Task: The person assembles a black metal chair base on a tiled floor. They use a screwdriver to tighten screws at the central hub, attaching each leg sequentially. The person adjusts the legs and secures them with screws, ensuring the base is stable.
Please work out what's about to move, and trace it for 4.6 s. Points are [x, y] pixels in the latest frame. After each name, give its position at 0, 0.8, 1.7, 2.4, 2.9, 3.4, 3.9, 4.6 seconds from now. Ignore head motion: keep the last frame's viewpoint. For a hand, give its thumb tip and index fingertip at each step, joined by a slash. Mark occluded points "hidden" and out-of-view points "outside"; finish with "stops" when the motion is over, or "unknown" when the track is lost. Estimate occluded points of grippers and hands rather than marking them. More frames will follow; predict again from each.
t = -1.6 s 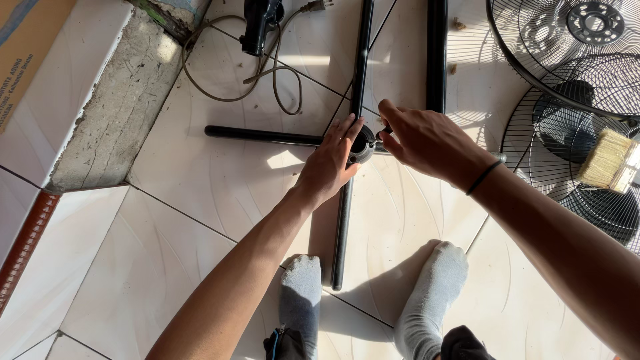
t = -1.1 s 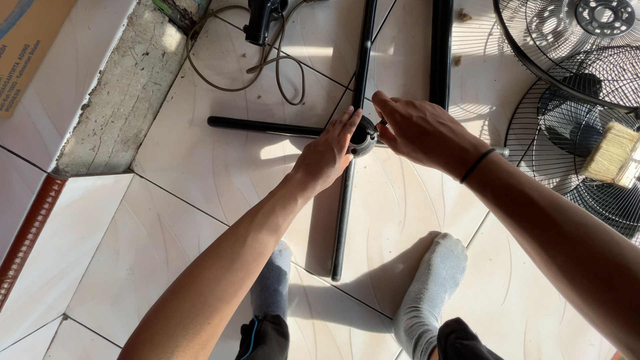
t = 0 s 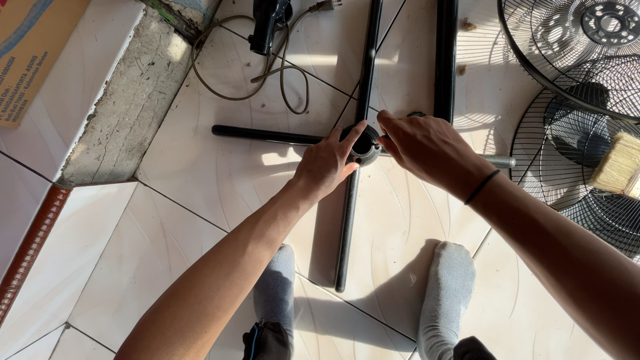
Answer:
left hand: [357, 169]/[361, 122] [360, 168]/[360, 120] [358, 169]/[358, 122] [367, 164]/[370, 129] [364, 166]/[373, 133] [365, 166]/[371, 134] [358, 173]/[351, 121] [309, 152]/[305, 143]
right hand: [383, 148]/[390, 133] [376, 144]/[385, 133] [381, 146]/[387, 132] [379, 150]/[377, 126] [389, 148]/[391, 137] [378, 143]/[388, 133] [378, 147]/[380, 134] [380, 145]/[392, 133]

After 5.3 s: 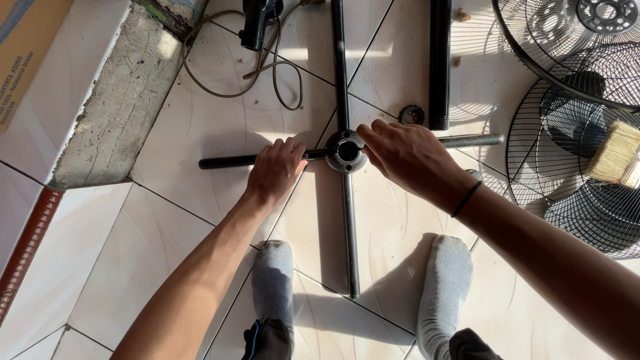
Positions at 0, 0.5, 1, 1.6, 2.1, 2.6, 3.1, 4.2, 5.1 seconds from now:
black metal four-legged base: [346, 151] [362, 156] [369, 154] stops
small black-handled screwdriver: [368, 145] [382, 141] [392, 141] [391, 141] [396, 136] [391, 138] [393, 140] [390, 142] hidden
left hand: [306, 163]/[297, 153] [324, 175]/[314, 168] [355, 180]/[350, 130] [370, 176]/[366, 129] stops
right hand: [366, 152]/[364, 137] [377, 148]/[379, 135] [400, 149]/[415, 143] [386, 153]/[389, 127] [395, 147]/[397, 132] [389, 146]/[392, 126] [398, 145]/[416, 144] [390, 154]/[401, 135] [385, 144]/[386, 130]

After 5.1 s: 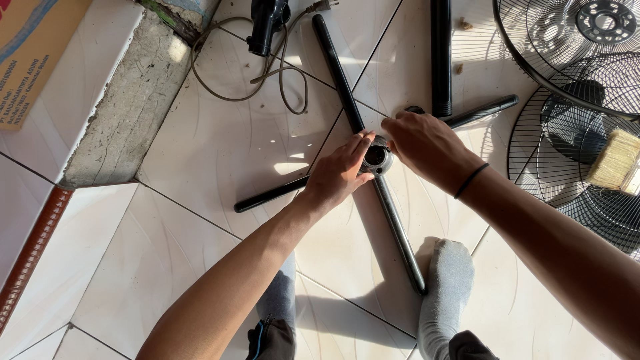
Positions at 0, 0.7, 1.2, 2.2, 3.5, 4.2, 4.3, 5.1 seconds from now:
small black-handled screwdriver: hidden [394, 148] [423, 130] [450, 141] [415, 106] [434, 100] [444, 99] [443, 116]
left hand: [373, 179]/[371, 134] [346, 158]/[373, 132] [352, 166]/[367, 119] [394, 157]/[397, 112] [398, 148]/[399, 96] [396, 144]/[397, 96] [398, 142]/[398, 97] [407, 129]/[405, 114]
right hand: [389, 147]/[390, 133] [395, 154]/[414, 151] [423, 141]/[429, 139] [438, 146]/[440, 144] [409, 118]/[422, 114] [419, 113]/[425, 117] [422, 110]/[426, 111] [413, 124]/[411, 122]

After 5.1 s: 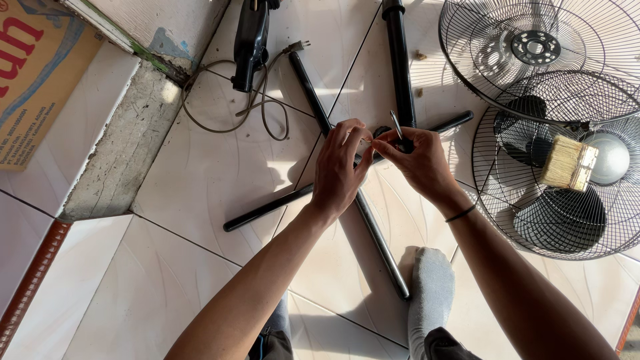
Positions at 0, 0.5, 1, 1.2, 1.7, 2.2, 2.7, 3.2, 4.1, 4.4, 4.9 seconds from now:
black metal four-legged base: [349, 168] [349, 168] [349, 168] [349, 168] [349, 168] [349, 168] [349, 168] [347, 169] [352, 159] stops
small black-handled screwdriver: [402, 137] [403, 133] [393, 149] [393, 149] [389, 150] [388, 157] [384, 149] [407, 155] [396, 161] [385, 164] [387, 169]
left hand: [372, 150]/[367, 137] [369, 145]/[363, 135] [362, 142]/[357, 134] [360, 142]/[357, 133] [359, 146]/[358, 138] [360, 153]/[362, 143] [357, 150]/[349, 126] [315, 191]/[307, 181] [326, 185]/[318, 178] [340, 176]/[330, 165] [358, 156]/[363, 158]
right hand: [377, 145]/[376, 144] [390, 132]/[389, 120] [391, 151]/[381, 140] [390, 154]/[379, 143] [387, 155]/[377, 144] [378, 160]/[367, 145] [383, 157]/[373, 140] [400, 158]/[390, 141] [393, 163]/[382, 154] [384, 167]/[373, 162] [374, 169]/[366, 156]

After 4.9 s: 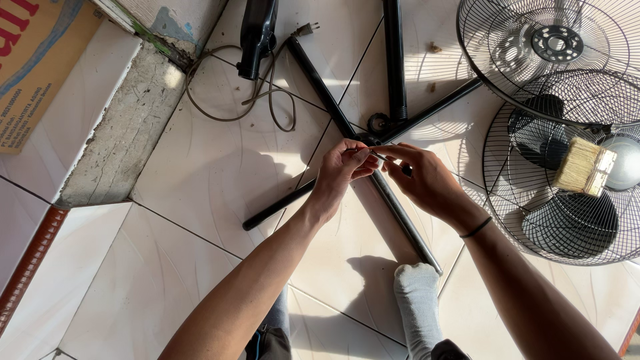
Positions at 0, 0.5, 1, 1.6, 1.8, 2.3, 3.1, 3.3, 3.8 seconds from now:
small black-handled screwdriver: [395, 164] [398, 171] [401, 167] [396, 169] hidden hidden hidden hidden [379, 160]
left hand: [365, 150]/[370, 152] [368, 149]/[373, 152] [367, 152]/[373, 154] [365, 155]/[372, 157] [362, 158]/[374, 157] [359, 160]/[356, 155] [369, 169]/[364, 157] [369, 170]/[364, 157] [366, 175]/[363, 160]
right hand: [382, 164]/[374, 150] [391, 190]/[391, 161] [400, 178]/[382, 142] [398, 182]/[377, 155] [396, 180]/[376, 157] [397, 175]/[377, 159] [391, 177]/[379, 164] [389, 178]/[377, 164] [385, 172]/[381, 146]

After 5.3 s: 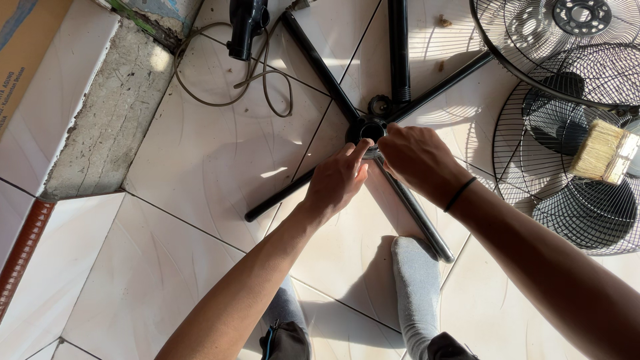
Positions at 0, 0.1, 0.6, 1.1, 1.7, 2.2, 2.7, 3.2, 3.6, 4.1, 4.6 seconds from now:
black metal four-legged base: [367, 138] [366, 137] [366, 138] [367, 138] [367, 139] [368, 139] [369, 138] [368, 139] [369, 140] [365, 147] [357, 156]
small black-handled screwdriver: hidden [385, 147] [410, 146] [409, 151] [392, 152] [389, 147] [421, 145] [422, 147] [414, 171] [416, 170] [413, 160]
left hand: [365, 166]/[368, 138] [363, 166]/[368, 138] [362, 169]/[376, 149] [376, 161]/[378, 147] [370, 161]/[368, 139] [367, 162]/[368, 143] [370, 161]/[372, 137] [371, 164]/[374, 140] [345, 164]/[338, 142] [343, 179]/[331, 162] [336, 187]/[323, 184]
right hand: [393, 160]/[392, 145] [392, 164]/[391, 147] [411, 162]/[409, 148] [408, 163]/[407, 151] [398, 169]/[398, 152] [393, 162]/[396, 154] [414, 152]/[412, 147] [424, 150]/[425, 145] [390, 185]/[415, 168] [407, 170]/[413, 170] [397, 158]/[387, 161]

